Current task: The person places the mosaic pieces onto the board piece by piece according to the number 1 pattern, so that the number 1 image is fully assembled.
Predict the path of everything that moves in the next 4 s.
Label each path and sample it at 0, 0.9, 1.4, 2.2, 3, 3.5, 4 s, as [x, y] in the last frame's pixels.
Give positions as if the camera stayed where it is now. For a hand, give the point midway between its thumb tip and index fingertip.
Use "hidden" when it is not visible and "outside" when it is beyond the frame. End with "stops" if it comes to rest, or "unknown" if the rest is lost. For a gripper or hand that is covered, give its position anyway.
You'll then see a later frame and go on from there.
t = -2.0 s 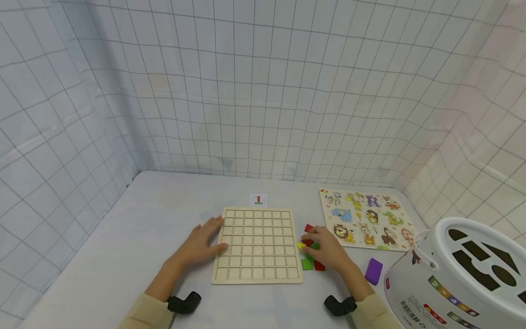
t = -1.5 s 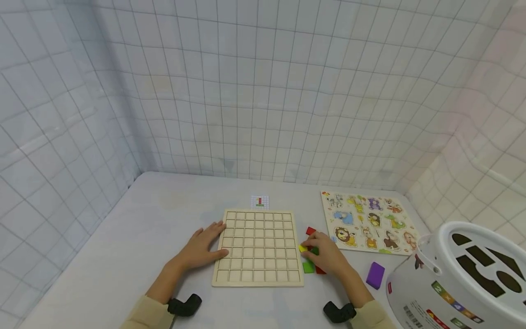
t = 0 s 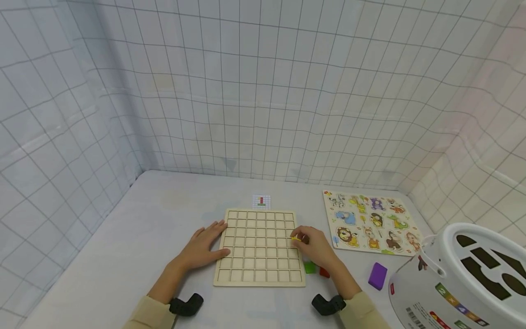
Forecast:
yellow triangular mosaic tile: [294, 239] [276, 231] [268, 225] [260, 223] [252, 224] stops
right hand: [283, 239] [266, 230] [257, 225] [250, 220] [243, 220] stops

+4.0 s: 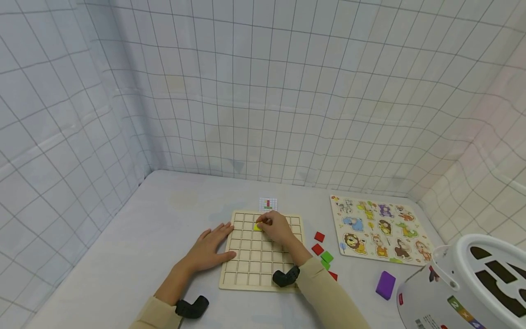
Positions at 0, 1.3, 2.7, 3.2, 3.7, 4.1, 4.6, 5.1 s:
red square mosaic tile: [319, 237] [319, 237] hidden [318, 236] [319, 236] [318, 236] [315, 236] [308, 232]
right hand: [249, 224] [261, 225] [304, 230] [311, 234] [308, 235] [307, 236] [307, 233] [301, 229]

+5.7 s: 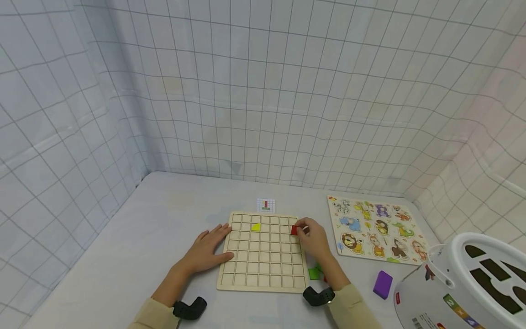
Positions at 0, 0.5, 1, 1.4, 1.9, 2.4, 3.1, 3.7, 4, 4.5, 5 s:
red square mosaic tile: [295, 230] [286, 229] [277, 226] [272, 226] [266, 227] stops
right hand: [288, 227] [279, 226] [269, 223] [264, 223] [258, 224] [257, 224] [257, 225] [267, 230] [275, 231] [287, 233] [298, 237]

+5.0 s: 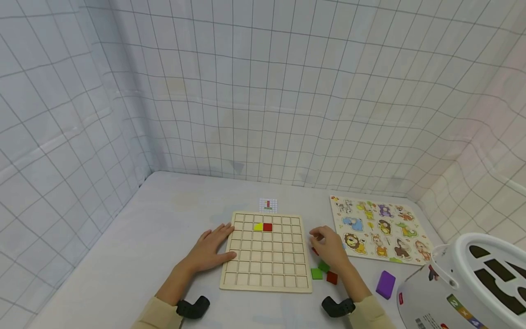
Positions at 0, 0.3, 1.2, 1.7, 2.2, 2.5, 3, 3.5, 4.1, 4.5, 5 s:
red square mosaic tile: [315, 250] [315, 250] [317, 249] [316, 249] [315, 249] [314, 250] [304, 247] [293, 244] [276, 238] [269, 236] [267, 236]
right hand: [301, 237] [304, 239] [307, 246] [305, 246] [305, 245] [304, 244] [295, 241] [285, 238] [269, 232] [262, 231] [261, 231]

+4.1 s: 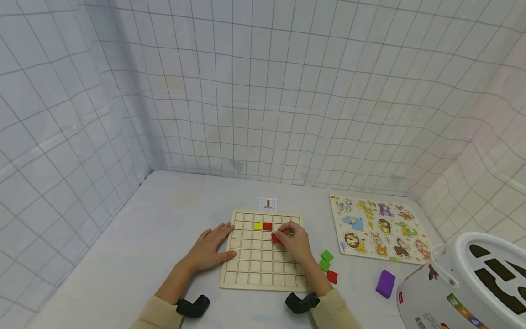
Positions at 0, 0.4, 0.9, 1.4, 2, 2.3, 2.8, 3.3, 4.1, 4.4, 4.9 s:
red square mosaic tile: [276, 238] [269, 236] stops
right hand: [268, 232] [262, 230] [261, 230] [261, 230] [261, 231] [261, 231] [264, 234] [274, 236] [300, 245] [309, 250] [323, 258]

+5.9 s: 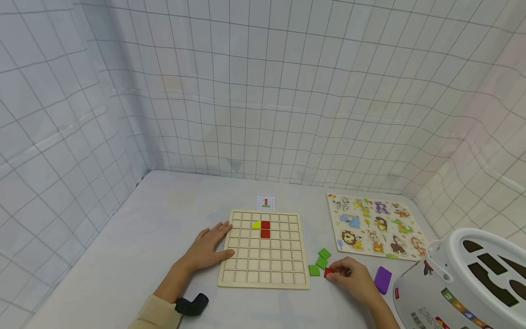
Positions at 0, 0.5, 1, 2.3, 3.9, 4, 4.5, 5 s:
red square mosaic tile: [329, 273] [329, 275] [327, 266] [288, 249] [265, 242] stops
right hand: [319, 272] [321, 270] [318, 262] [280, 244] [256, 239] stops

